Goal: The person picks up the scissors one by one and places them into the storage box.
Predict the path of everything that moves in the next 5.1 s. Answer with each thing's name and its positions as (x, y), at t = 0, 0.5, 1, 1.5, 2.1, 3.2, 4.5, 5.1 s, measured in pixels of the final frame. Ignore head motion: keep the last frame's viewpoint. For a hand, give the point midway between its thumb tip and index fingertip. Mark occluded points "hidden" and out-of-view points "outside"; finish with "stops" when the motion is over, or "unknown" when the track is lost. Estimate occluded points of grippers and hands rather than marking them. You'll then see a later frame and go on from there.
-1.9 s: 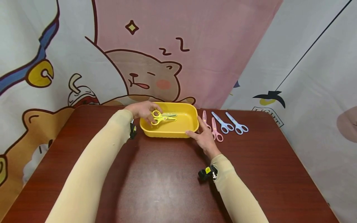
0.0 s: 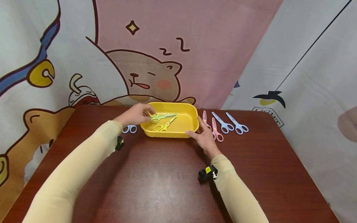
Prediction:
light blue scissors: (131, 127) (131, 127) (131, 127) (131, 127) (131, 123) (132, 122) (132, 121) (130, 118)
left hand: (156, 117) (150, 115) (144, 113) (137, 115) (135, 122) (136, 129) (133, 124) (131, 120)

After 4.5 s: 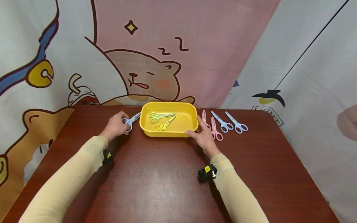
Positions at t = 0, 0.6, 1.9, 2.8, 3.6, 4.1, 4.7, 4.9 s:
light blue scissors: (131, 121) (129, 118) (124, 112) (128, 109) (134, 106) (140, 105) (148, 103) (151, 103)
left hand: (132, 124) (130, 120) (125, 114) (128, 110) (134, 107) (140, 106) (149, 104) (151, 104)

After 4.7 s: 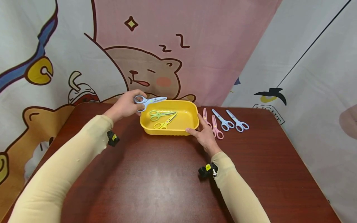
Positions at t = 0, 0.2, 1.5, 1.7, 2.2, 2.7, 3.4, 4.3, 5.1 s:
light blue scissors: (148, 102) (151, 101) (168, 103) (169, 103) (172, 106) (172, 111) (171, 115) (169, 118) (169, 118)
left hand: (149, 102) (152, 102) (168, 102) (170, 103) (173, 106) (173, 110) (171, 113) (167, 110) (158, 108)

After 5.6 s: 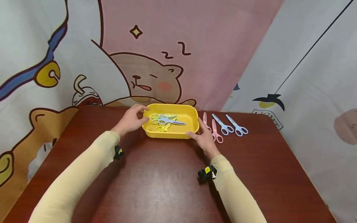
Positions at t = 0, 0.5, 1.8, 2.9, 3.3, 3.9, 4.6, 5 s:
left hand: (152, 114) (148, 116) (152, 121) stops
right hand: (197, 125) (197, 125) (197, 125) (197, 125) (197, 125) (202, 124) (217, 128) (219, 130)

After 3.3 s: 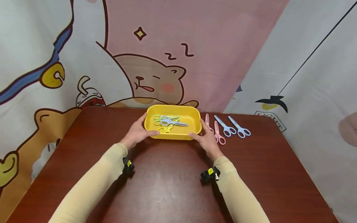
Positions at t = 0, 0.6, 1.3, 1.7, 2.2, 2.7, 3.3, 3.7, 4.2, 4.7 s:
right hand: (199, 126) (205, 125) (219, 129) (222, 132) (221, 135) (221, 136) (221, 136) (223, 134) (225, 133) (227, 133)

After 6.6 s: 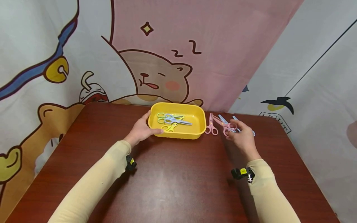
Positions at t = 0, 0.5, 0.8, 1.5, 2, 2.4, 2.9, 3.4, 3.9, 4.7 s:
pink scissors: (224, 125) (221, 122) (219, 121) (213, 121) (208, 121) (204, 121) (200, 121) (197, 122) (192, 122) (188, 124)
right hand: (233, 127) (231, 125) (229, 123) (223, 122) (219, 122) (215, 122) (211, 122) (207, 121) (202, 121) (197, 122)

